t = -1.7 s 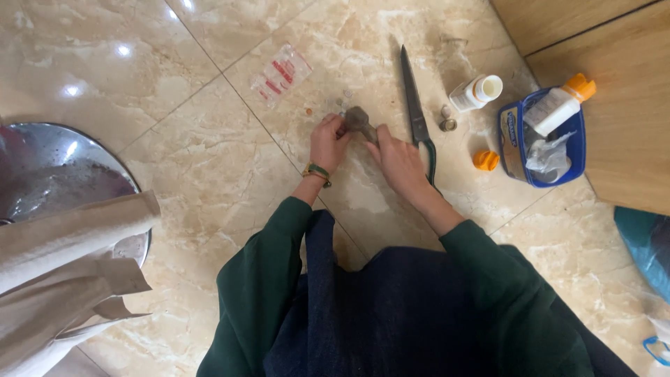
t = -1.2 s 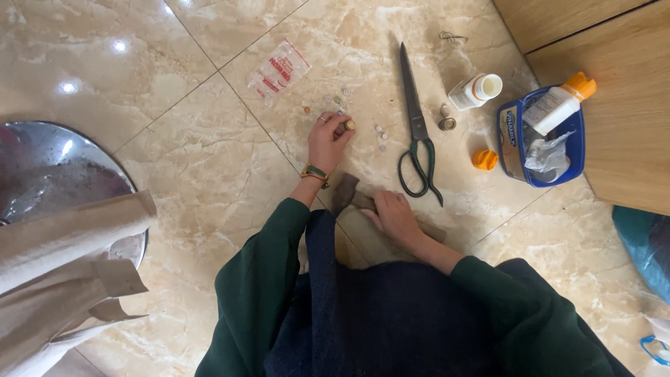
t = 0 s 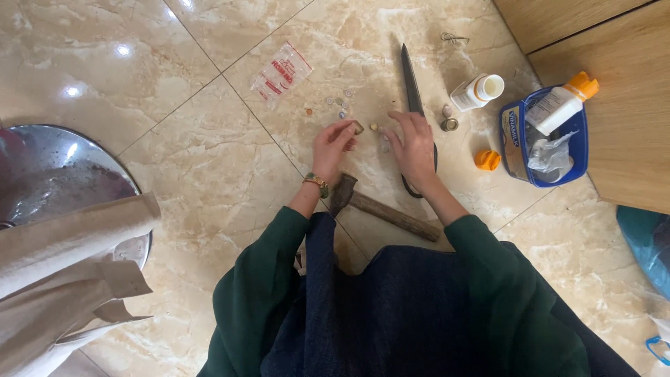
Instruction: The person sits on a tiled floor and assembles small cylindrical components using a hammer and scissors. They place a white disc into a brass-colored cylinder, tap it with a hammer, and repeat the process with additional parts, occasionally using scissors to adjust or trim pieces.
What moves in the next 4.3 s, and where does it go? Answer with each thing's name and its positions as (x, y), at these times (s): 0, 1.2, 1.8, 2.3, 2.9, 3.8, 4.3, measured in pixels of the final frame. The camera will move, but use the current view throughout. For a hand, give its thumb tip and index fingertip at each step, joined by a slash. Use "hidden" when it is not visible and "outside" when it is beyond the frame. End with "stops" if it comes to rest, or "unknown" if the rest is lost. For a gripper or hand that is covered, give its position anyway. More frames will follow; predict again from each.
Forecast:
hollow brass cylinder: (357, 128) (362, 137) hidden hidden hidden (329, 117) hidden
left hand: (352, 128)/(352, 123) (353, 136)/(360, 138) (352, 132)/(359, 130) (365, 134)/(374, 122) (356, 135)/(359, 128) (336, 128)/(328, 132) (316, 111)/(316, 99)
right hand: (385, 128)/(389, 113) (364, 142)/(358, 131) (366, 136)/(367, 128) (367, 145)/(370, 129) (372, 144)/(370, 130) (362, 128)/(361, 125) (362, 131)/(367, 126)

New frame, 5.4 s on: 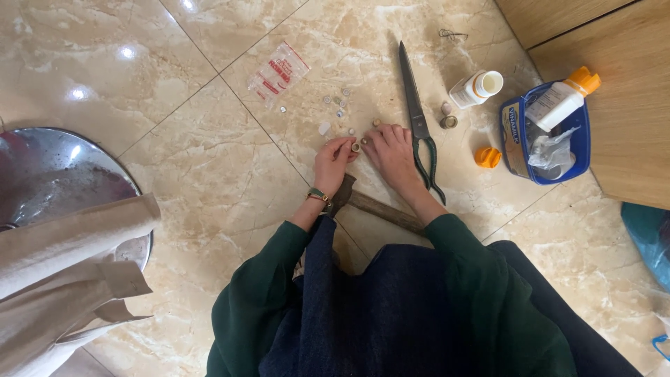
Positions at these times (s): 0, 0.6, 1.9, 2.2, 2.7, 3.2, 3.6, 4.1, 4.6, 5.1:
hollow brass cylinder: (355, 148) (356, 145) (361, 128) (360, 129) (360, 129) hidden hidden hidden hidden hidden
white fabric disc: (323, 128) (323, 128) hidden hidden (308, 125) (343, 127) (356, 128) stops
left hand: (347, 143)/(355, 139) (352, 144)/(355, 139) (361, 132)/(361, 118) (352, 128)/(344, 116) (309, 124)/(302, 114) (340, 126)/(336, 113) (353, 130)/(350, 109) (359, 133)/(353, 116) stops
right hand: (361, 143)/(367, 136) (359, 147)/(357, 139) (392, 130)/(391, 118) (388, 139)/(388, 128) (371, 153)/(369, 140) (359, 133)/(353, 125) (362, 134)/(363, 136) (372, 133)/(373, 133) (373, 134)/(372, 128) (373, 140)/(361, 131)

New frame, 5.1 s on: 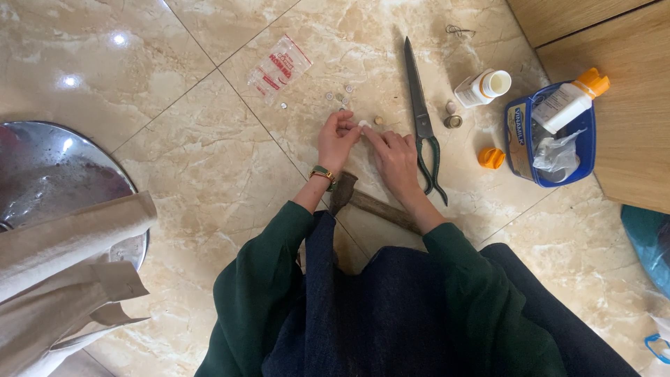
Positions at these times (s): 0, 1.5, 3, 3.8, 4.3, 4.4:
left hand: (359, 128)/(352, 116) (360, 126)/(351, 111) (344, 132)/(340, 123) (362, 131)/(359, 128) stops
right hand: (374, 138)/(363, 128) (361, 83)/(353, 74) (373, 122)/(375, 119) (367, 128)/(370, 121) (381, 122)/(380, 114) (378, 123)/(378, 115)

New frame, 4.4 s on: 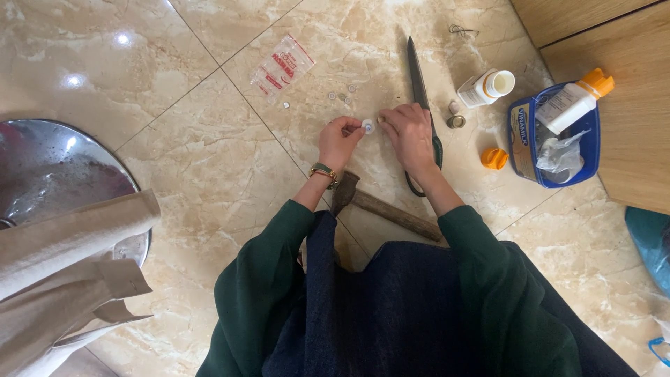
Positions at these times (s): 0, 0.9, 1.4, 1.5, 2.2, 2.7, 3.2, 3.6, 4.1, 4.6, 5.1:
small tan plug: (381, 119) (371, 124) (373, 122) (371, 123) (370, 125) hidden hidden hidden hidden (378, 100) (378, 100)
left hand: (363, 132)/(360, 128) (363, 132)/(361, 128) (362, 131)/(360, 128) (363, 130)/(361, 127) (363, 130)/(361, 127) (361, 131)/(361, 127) (363, 138)/(364, 122) (365, 136)/(364, 125) (321, 133)/(321, 118) (305, 129)/(300, 115) (302, 121)/(293, 101)
right hand: (381, 123)/(381, 115) (372, 126)/(372, 119) (377, 124)/(376, 117) (374, 123)/(374, 117) (373, 125)/(371, 119) (373, 125)/(370, 120) (369, 128)/(367, 125) (367, 128)/(369, 127) (380, 101)/(382, 96) (417, 114)/(411, 111) (390, 129)/(389, 126)

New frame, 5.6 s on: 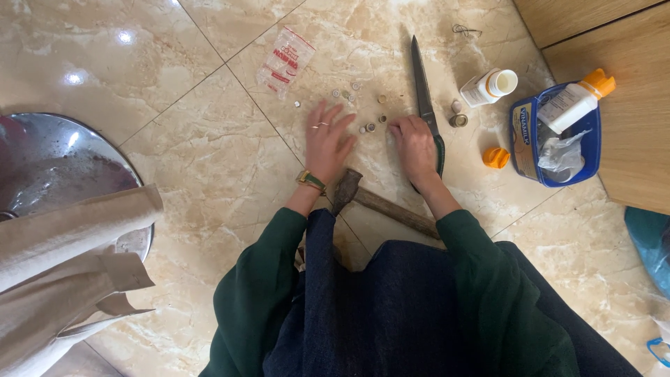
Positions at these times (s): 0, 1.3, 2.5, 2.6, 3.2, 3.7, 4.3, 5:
short dark brass die: (382, 118) (374, 130) stops
left hand: (356, 138)/(356, 117) (374, 138)/(372, 127) stops
right hand: (393, 126)/(393, 126) (373, 131)/(373, 122) (381, 140)/(381, 131) (381, 143)/(376, 134) (399, 127)/(398, 126) stops

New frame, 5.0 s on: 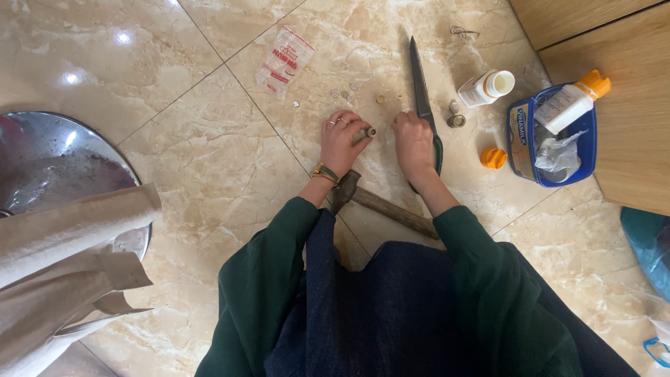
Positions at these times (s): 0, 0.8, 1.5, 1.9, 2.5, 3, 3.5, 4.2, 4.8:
right hand: (395, 126)/(399, 127) (403, 124)/(401, 121) (399, 128)/(399, 130) (398, 127)/(400, 129) (394, 124)/(395, 127) (414, 123)/(412, 123) (402, 134)/(406, 136) (404, 132)/(407, 134) (371, 128)/(373, 131)

